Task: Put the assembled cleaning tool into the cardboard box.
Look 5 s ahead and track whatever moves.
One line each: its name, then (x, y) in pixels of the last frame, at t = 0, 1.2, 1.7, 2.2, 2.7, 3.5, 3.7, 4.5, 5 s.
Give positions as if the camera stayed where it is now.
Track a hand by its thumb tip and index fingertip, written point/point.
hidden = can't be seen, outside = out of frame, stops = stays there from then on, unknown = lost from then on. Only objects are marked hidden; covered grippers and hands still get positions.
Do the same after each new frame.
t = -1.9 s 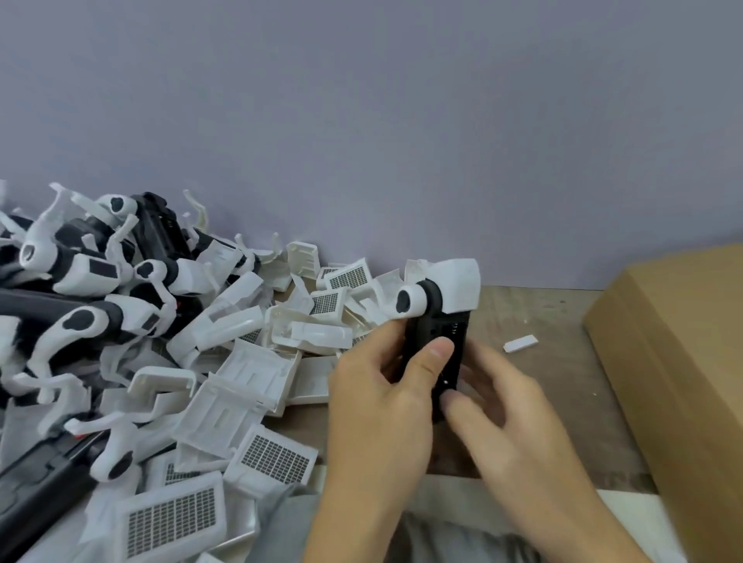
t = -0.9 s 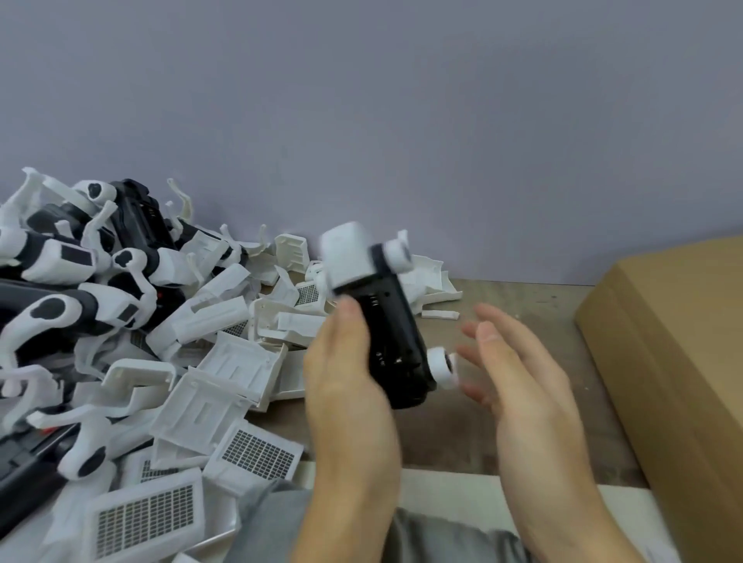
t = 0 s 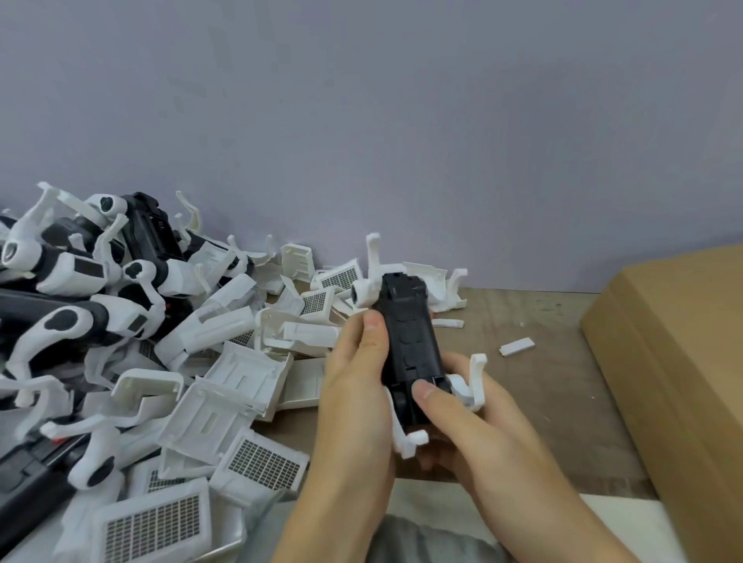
black and white robot dog toy: (410, 346) (415, 345) (417, 344) (338, 322) (282, 315) (356, 332) (364, 333) (417, 344) (432, 332)
white grille cover: (357, 345) (357, 345) (357, 345) (357, 345) (357, 345) (479, 338) (496, 336) (462, 333) (482, 342)
left hand: (385, 311)/(419, 316) (384, 314)/(431, 317) (384, 312)/(430, 314) (309, 293)/(346, 284) (288, 278)/(306, 281) (381, 300)/(359, 307) (383, 302)/(366, 313) (443, 320)/(408, 327) (447, 336)/(417, 320)
right hand: (416, 398)/(388, 362) (430, 414)/(402, 351) (435, 422)/(401, 352) (398, 408)/(389, 341) (355, 449)/(341, 363) (495, 338)/(466, 344) (512, 325)/(490, 340) (425, 379)/(453, 302) (454, 326)/(455, 336)

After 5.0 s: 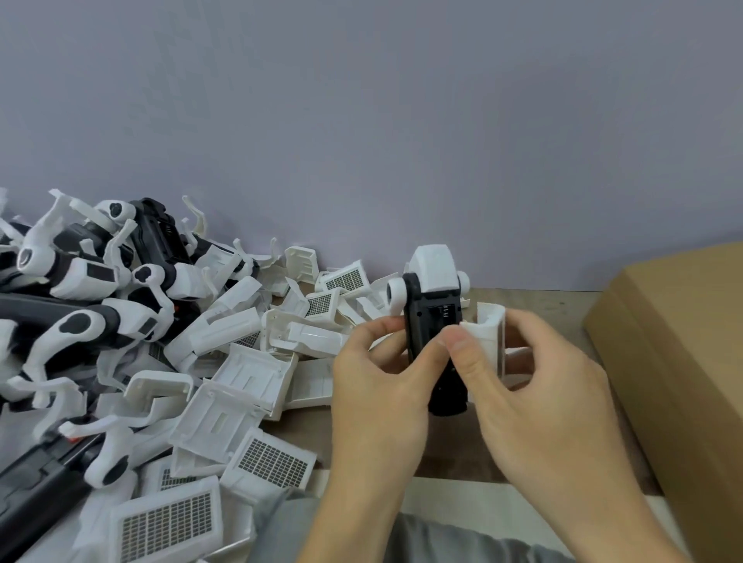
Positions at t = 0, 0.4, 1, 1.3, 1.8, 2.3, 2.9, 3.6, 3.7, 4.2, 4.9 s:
black and white robot dog toy: (437, 331) (427, 321) (425, 314) (426, 317) (431, 315) (442, 318) (444, 325) (444, 310) (438, 310) (412, 308) (372, 310)
white grille cover: (485, 339) (459, 343) (435, 321) (433, 325) (432, 322) (443, 332) (442, 323) (442, 303) (437, 307) (391, 302) hidden
left hand: (451, 334)/(422, 319) (436, 325)/(413, 318) (399, 312)/(405, 314) (423, 313)/(404, 312) (418, 306)/(421, 309) (424, 303)/(448, 323) (422, 301)/(455, 333) (425, 308)/(439, 300) (423, 310)/(434, 298) (412, 295)/(426, 302) (346, 292)/(388, 298)
right hand: (458, 323)/(459, 334) (438, 351)/(434, 361) (413, 321)/(423, 322) (409, 326)/(427, 345) (449, 309)/(416, 317) (457, 306)/(422, 305) (456, 299)/(422, 314) (453, 310)/(425, 301) (449, 311)/(431, 298) (446, 320)/(405, 313) (425, 339)/(380, 334)

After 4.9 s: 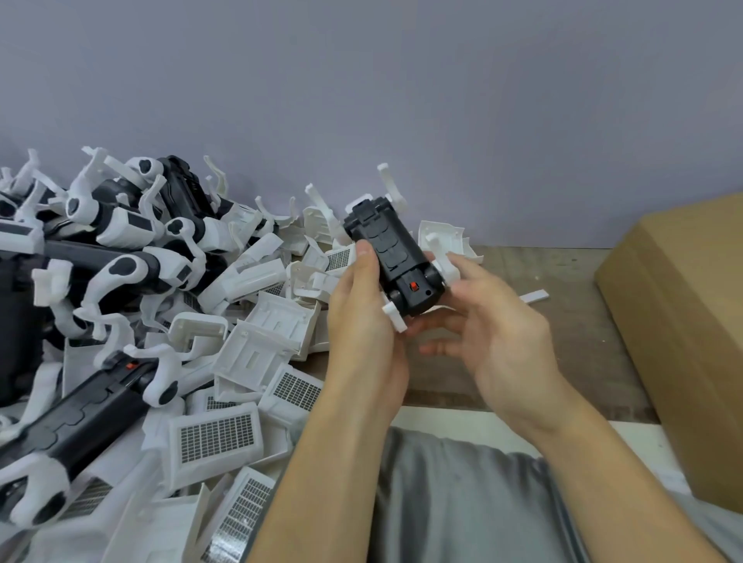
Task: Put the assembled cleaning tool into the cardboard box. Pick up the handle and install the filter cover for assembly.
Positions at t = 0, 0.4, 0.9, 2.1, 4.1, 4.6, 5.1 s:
black and white robot dog toy: (392, 255) (413, 247) (420, 246) (479, 293) hidden hidden hidden
white grille cover: hidden hidden (403, 246) (483, 264) hidden hidden hidden
black and white robot dog toy: (99, 261) (99, 261) (99, 261) (99, 261) (99, 261) (90, 238) (336, 161)
left hand: (367, 241)/(406, 250) (396, 233)/(415, 236) (397, 232)/(400, 252) (414, 235)/(436, 234) unknown
right hand: (444, 278)/(402, 273) (428, 291)/(408, 267) (466, 253)/(441, 286) (499, 295)/(464, 307) (191, 277)/(176, 227) (158, 255)/(200, 248) (407, 178)/(415, 217)

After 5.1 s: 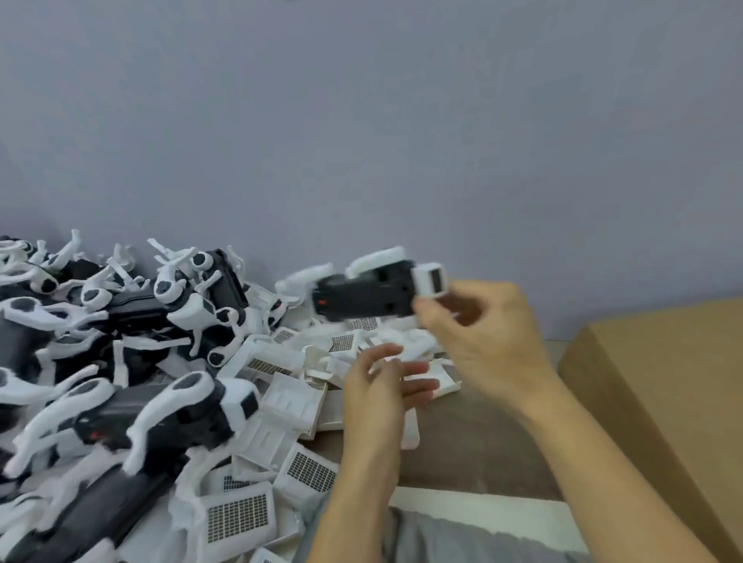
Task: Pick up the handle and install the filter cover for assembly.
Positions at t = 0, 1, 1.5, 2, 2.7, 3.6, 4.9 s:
black and white robot dog toy: (369, 290) (472, 332) (425, 355) (425, 349) (482, 373) (381, 359) (416, 354)
left hand: (397, 364)/(404, 345) (476, 376)/(496, 374) (420, 334)/(436, 342) (431, 340)/(431, 330) (471, 400)/(503, 366) (379, 317)/(401, 326) (415, 340)/(421, 329)
right hand: (416, 299)/(423, 331) (478, 342)/(459, 337) (451, 357)/(424, 364) (418, 397)/(419, 382) (457, 355)/(480, 326) (461, 381)/(443, 366) (433, 401)/(407, 359)

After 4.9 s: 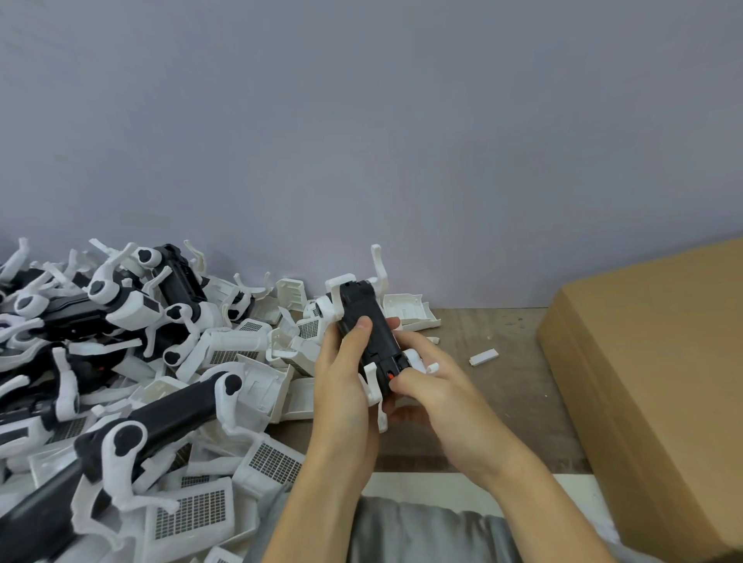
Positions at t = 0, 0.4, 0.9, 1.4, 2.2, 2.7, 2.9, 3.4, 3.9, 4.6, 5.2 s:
black and white robot dog toy: (371, 334) (373, 329) (372, 333) (371, 332) (322, 332) (313, 334) (329, 337) (358, 346) (391, 336) (397, 336) (398, 342)
white grille cover: (377, 410) (377, 410) (377, 410) (377, 410) (377, 410) (380, 412) (403, 382) (468, 340) (416, 333) (408, 346) (397, 349)
left hand: (370, 319)/(380, 308) (374, 317)/(386, 304) (374, 319)/(383, 307) (375, 318)/(384, 306) (308, 312)/(327, 302) (301, 309)/(325, 302) (312, 327)/(342, 307) (396, 334)/(388, 344) (387, 327)/(405, 312) (404, 330)/(412, 311) (386, 315)/(414, 326)
right hand: (390, 382)/(362, 341) (384, 369)/(370, 333) (393, 384)/(362, 341) (384, 371)/(369, 336) (386, 369)/(375, 332) (399, 394)/(385, 361) (424, 368)/(409, 369) (464, 326)/(455, 312) (404, 331)/(401, 300) (384, 350)/(401, 323) (401, 320)/(379, 339)

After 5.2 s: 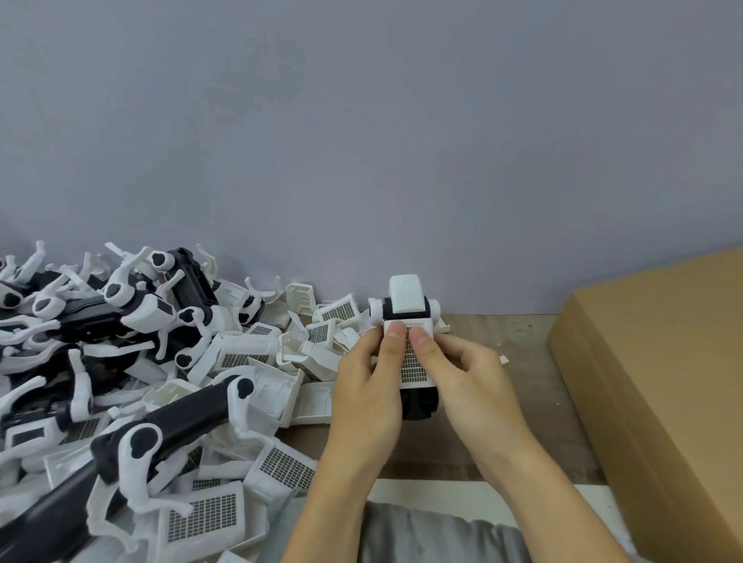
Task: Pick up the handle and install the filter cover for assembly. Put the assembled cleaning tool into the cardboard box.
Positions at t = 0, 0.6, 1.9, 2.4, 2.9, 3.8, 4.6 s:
black and white robot dog toy: (410, 347) (412, 346) (504, 348) hidden hidden hidden hidden
white grille cover: (410, 354) (411, 353) (499, 316) hidden hidden hidden hidden
black and white robot dog toy: (237, 302) (237, 302) (237, 302) (237, 302) (261, 284) (315, 246) (449, 312)
left hand: (398, 320)/(425, 331) (398, 330)/(427, 340) (328, 334)/(359, 335) (355, 339)/(382, 340) (315, 267)/(312, 249) (297, 210)/(297, 222) (410, 366)/(444, 356)
right hand: (413, 325)/(390, 344) (422, 331)/(400, 343) (508, 323)/(515, 367) (579, 283)/(552, 291) (405, 384)/(385, 383) (407, 372)/(384, 368) (440, 329)/(440, 321)

